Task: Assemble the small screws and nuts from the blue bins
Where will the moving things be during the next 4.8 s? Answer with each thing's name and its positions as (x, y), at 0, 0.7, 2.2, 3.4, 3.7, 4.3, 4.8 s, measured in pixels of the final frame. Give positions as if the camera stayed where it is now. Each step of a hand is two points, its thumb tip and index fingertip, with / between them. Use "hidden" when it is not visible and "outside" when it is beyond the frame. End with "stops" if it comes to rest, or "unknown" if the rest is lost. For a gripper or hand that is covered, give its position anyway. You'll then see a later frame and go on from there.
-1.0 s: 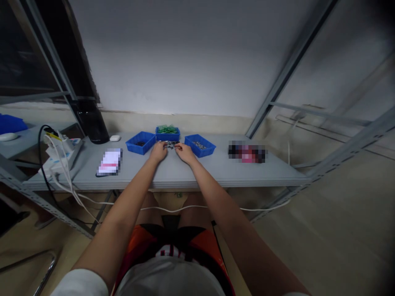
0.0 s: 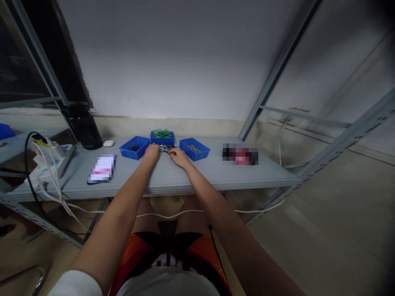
small black screw: hidden (156, 147) (164, 148) stops
left hand: (155, 149)/(159, 150) (154, 151)/(157, 149) (164, 148)/(165, 148) (167, 153)/(167, 153) (167, 153)/(167, 153) (166, 150)/(167, 151) (165, 148)/(166, 148)

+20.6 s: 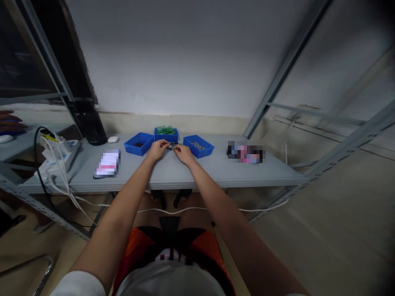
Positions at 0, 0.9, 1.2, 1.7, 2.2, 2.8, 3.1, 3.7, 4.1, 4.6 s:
right hand: (175, 150)/(172, 150) (175, 149)/(173, 149) (174, 150)/(172, 150) (175, 150)/(173, 150) (176, 144)/(175, 145) (176, 146)/(174, 147) (174, 150)/(172, 150) (173, 150)/(170, 150) (182, 142)/(185, 134) (183, 140)/(191, 131)

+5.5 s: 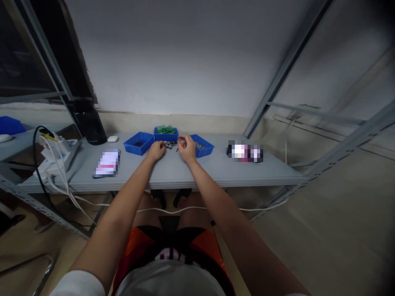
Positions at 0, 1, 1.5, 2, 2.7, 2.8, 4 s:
left hand: (164, 148)/(167, 147) (162, 149)/(164, 148) (161, 150)/(164, 148) (166, 147)/(169, 146) (169, 153)/(171, 153) (169, 152)/(170, 154) (169, 147)/(170, 147)
right hand: (179, 141)/(178, 138) (177, 146)/(180, 149) (173, 150)/(174, 150) (174, 151)/(172, 147) (173, 153)/(169, 152) (173, 152)/(170, 152) (173, 146)/(173, 148)

